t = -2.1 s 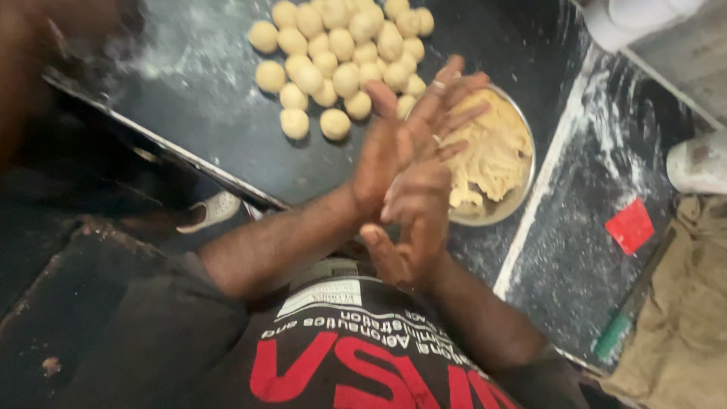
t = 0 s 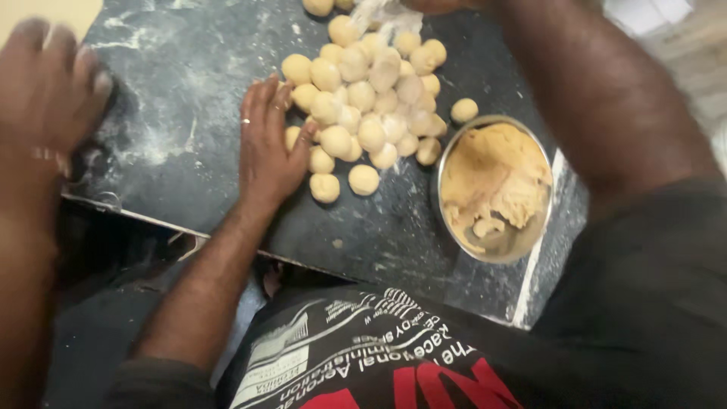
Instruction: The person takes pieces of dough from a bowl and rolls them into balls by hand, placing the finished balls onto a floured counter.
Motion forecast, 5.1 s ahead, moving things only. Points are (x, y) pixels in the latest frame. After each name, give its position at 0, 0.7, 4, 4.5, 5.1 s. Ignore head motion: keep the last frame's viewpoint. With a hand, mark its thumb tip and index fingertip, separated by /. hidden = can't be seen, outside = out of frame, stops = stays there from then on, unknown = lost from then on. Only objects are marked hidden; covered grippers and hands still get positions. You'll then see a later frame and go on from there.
left hand: (316, 124)/(289, 84) (309, 134)/(284, 93) (288, 120)/(274, 105) (281, 111)/(267, 107) (403, 171)/(399, 160)

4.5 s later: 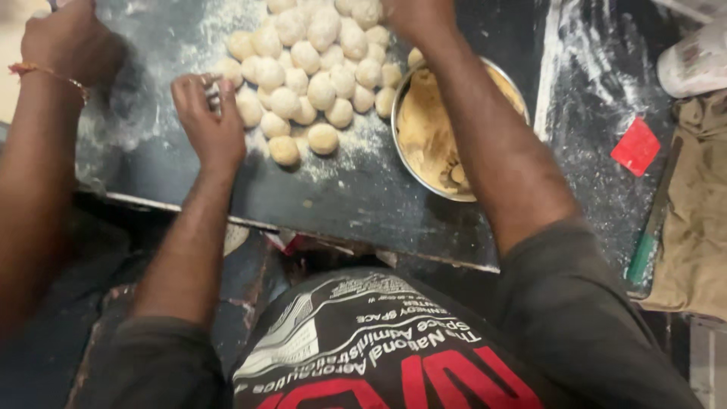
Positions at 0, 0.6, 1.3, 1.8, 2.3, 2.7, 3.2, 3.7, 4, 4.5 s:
steel bowl of dough: (457, 130) (457, 130) (438, 126) (441, 128) (389, 145) stops
dough ball: hidden hidden hidden (466, 134) (451, 148) (437, 161) (417, 179) (402, 176) (393, 175) (379, 172)
left hand: (228, 81)/(215, 80) (349, 116)/(346, 107) (379, 117)/(372, 93) (411, 112)/(412, 92) (429, 88)/(465, 82) (412, 86)/(448, 71) (354, 96)/(445, 77) (354, 100)/(446, 67) (343, 87)/(435, 61) (379, 142)/(408, 144)

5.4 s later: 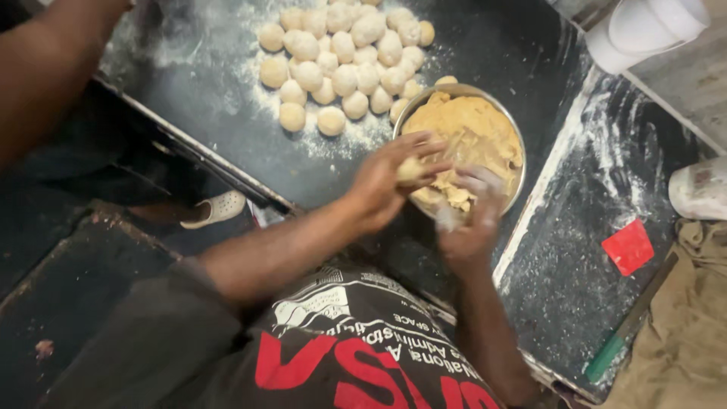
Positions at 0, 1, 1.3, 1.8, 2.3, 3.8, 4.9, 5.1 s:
dough ball: (410, 172) (409, 200) (385, 148) (341, 52) stops
left hand: (412, 140)/(444, 150) (388, 102)/(479, 89) (364, 102)/(455, 94) (406, 169)/(413, 191) (415, 150)/(410, 141) (425, 126)/(510, 110) (412, 106)/(502, 94) (417, 123)/(499, 131)
right hand: (445, 199)/(461, 189) (411, 199)/(432, 189) (382, 229)/(395, 215) (488, 112)/(500, 114) (418, 234)/(438, 196) (458, 182)/(477, 179) (417, 213)/(441, 212) (428, 191)/(447, 188)

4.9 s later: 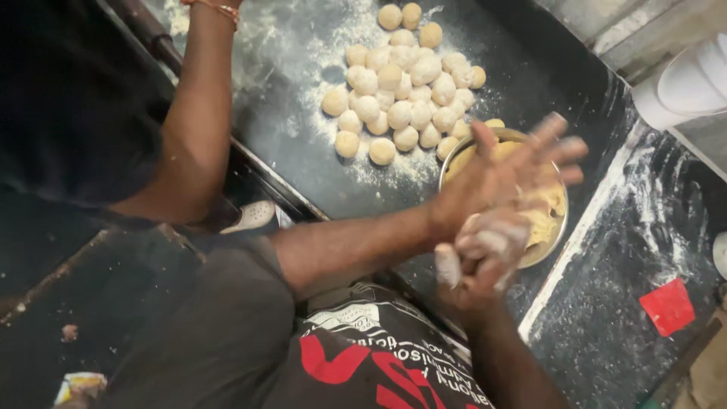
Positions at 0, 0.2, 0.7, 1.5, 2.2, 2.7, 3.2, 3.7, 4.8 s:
steel bowl of dough: (503, 195) (503, 195) (503, 195) (503, 195) (525, 210) (530, 200) (524, 207) (543, 200) (543, 200)
dough ball: (503, 220) (503, 221) (606, 211) (427, 96) stops
left hand: (467, 131)/(550, 127) (467, 147)/(543, 162) (473, 203)/(480, 230) (453, 156)/(451, 150) (473, 172)/(492, 157) (483, 154)/(480, 155) (484, 183)/(482, 175) (560, 188)/(607, 191) (500, 163)/(587, 158)
right hand: (459, 232)/(483, 234) (471, 212)/(490, 211) (548, 172)/(575, 154) (533, 252)/(539, 240) (449, 248)/(462, 242) (532, 228)/(541, 230) (470, 249)/(466, 234) (535, 232)/(527, 234) (500, 226)/(537, 215)

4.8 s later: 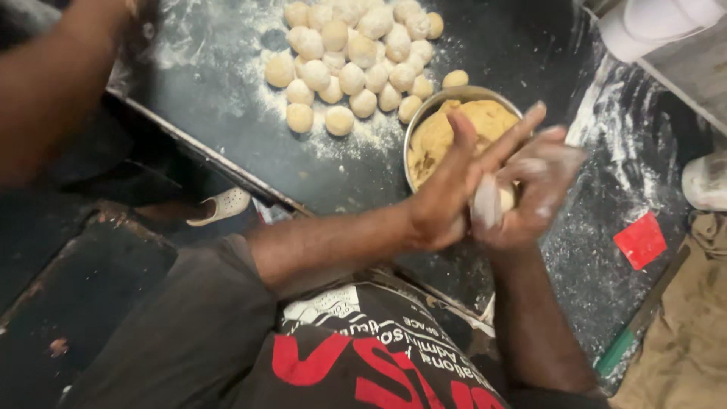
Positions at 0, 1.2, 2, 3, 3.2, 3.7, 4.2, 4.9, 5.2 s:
steel bowl of dough: (470, 155) (470, 155) (470, 155) (470, 155) (470, 155) (470, 155) (507, 170) (497, 165) (491, 156)
dough ball: (504, 199) (393, 160) (473, 183) (489, 123) (437, 57) stops
dough ball: hidden hidden hidden hidden hidden hidden hidden (551, 192) (518, 182)
left hand: (449, 111)/(545, 97) (407, 130)/(417, 162) (446, 112)/(528, 110) (402, 113)/(436, 132) (417, 142)/(423, 160) (443, 149)/(440, 128) (441, 138)/(447, 119) (470, 142)/(469, 135) (479, 142)/(481, 139)
right hand: (457, 180)/(494, 165) (523, 204)/(525, 188) (433, 185)/(506, 147) (466, 135)/(504, 103) (500, 85)/(515, 76) (494, 240)/(523, 189) (474, 248)/(470, 194) (534, 185)/(547, 186) (507, 185)/(509, 161)

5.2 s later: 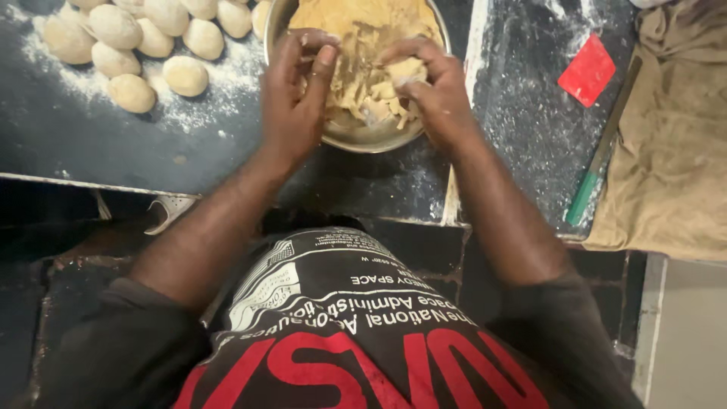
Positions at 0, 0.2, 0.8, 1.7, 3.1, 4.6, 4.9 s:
dough ball: (407, 74) (395, 77) (357, 89) (305, 140) hidden (289, 85) (182, 147)
left hand: (330, 47)/(337, 41) (322, 14)/outside (276, 23)/outside (195, 18)/outside (321, 30)/outside (126, 29)/outside outside
right hand: (398, 84)/(387, 53) (355, 75)/(349, 66) (331, 71)/(365, 17) (262, 190)/(297, 148) (373, 101)/(376, 93) (251, 112)/(258, 73) (190, 169)/(139, 138)

